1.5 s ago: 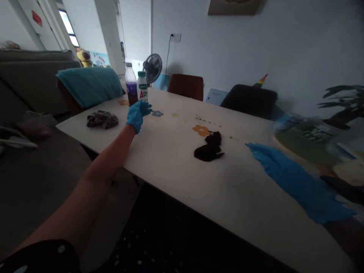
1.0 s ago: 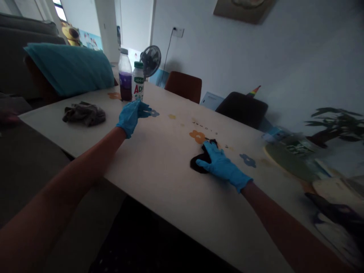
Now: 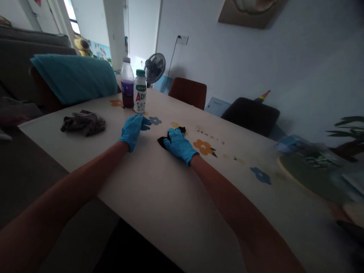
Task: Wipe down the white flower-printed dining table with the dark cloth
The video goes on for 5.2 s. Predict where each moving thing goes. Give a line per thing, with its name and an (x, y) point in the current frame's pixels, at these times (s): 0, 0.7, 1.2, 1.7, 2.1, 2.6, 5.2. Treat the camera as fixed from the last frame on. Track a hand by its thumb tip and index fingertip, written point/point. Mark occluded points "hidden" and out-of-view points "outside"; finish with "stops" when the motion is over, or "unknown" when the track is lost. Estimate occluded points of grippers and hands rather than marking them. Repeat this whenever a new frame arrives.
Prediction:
black cleaning cloth: (171, 138) (235, 195) (171, 151) (152, 143) (199, 193) (159, 191) (192, 138)
left hand: (141, 114)/(147, 121) (142, 116)/(148, 123) (142, 114)/(147, 119) (138, 115)/(144, 119) (137, 114)/(144, 118) (134, 112)/(142, 115) (132, 118)/(133, 116)
right hand: (162, 138)/(168, 134) (232, 200)/(227, 179) (163, 153)/(165, 141) (147, 150)/(149, 139) (199, 201)/(189, 179) (154, 201)/(147, 172) (188, 136)/(186, 130)

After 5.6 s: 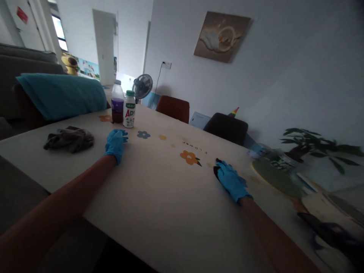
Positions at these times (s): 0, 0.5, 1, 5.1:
black cleaning cloth: (220, 171) (190, 148) (151, 134) hidden
left hand: (122, 133)/(125, 132) (127, 135)/(131, 134) (129, 135)/(132, 135) (132, 141)/(134, 139)
right hand: (218, 168)/(215, 161) (188, 146)/(186, 147) (147, 132)/(146, 128) unknown

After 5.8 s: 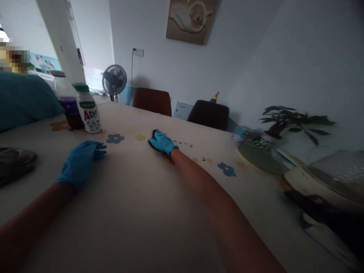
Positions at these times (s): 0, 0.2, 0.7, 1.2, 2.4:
black cleaning cloth: (156, 141) (141, 155) (171, 218) (184, 190) (224, 197)
right hand: (151, 139)/(155, 132) (134, 159)/(136, 142) (170, 229)/(161, 192) (181, 192)/(173, 172) (224, 202)/(219, 178)

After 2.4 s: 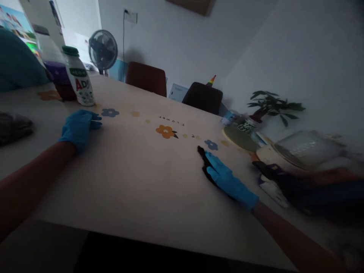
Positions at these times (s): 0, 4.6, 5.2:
black cleaning cloth: (207, 165) (157, 147) (124, 180)
right hand: (206, 168)/(205, 151) (149, 152)/(147, 137) (119, 205)/(83, 207)

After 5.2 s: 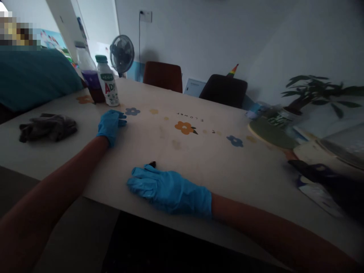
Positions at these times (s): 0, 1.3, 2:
black cleaning cloth: (149, 173) (194, 167) (179, 129)
right hand: (145, 195)/(118, 194) (192, 168)/(178, 156) (174, 128)/(170, 122)

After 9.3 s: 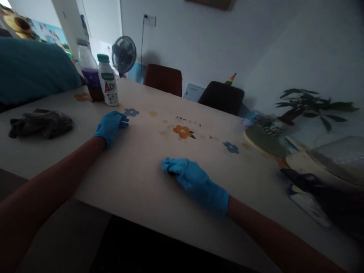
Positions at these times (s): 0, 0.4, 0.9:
black cleaning cloth: (172, 171) (156, 163) (169, 123)
right hand: (173, 173)/(160, 170) (157, 169)/(143, 166) (167, 124)/(162, 121)

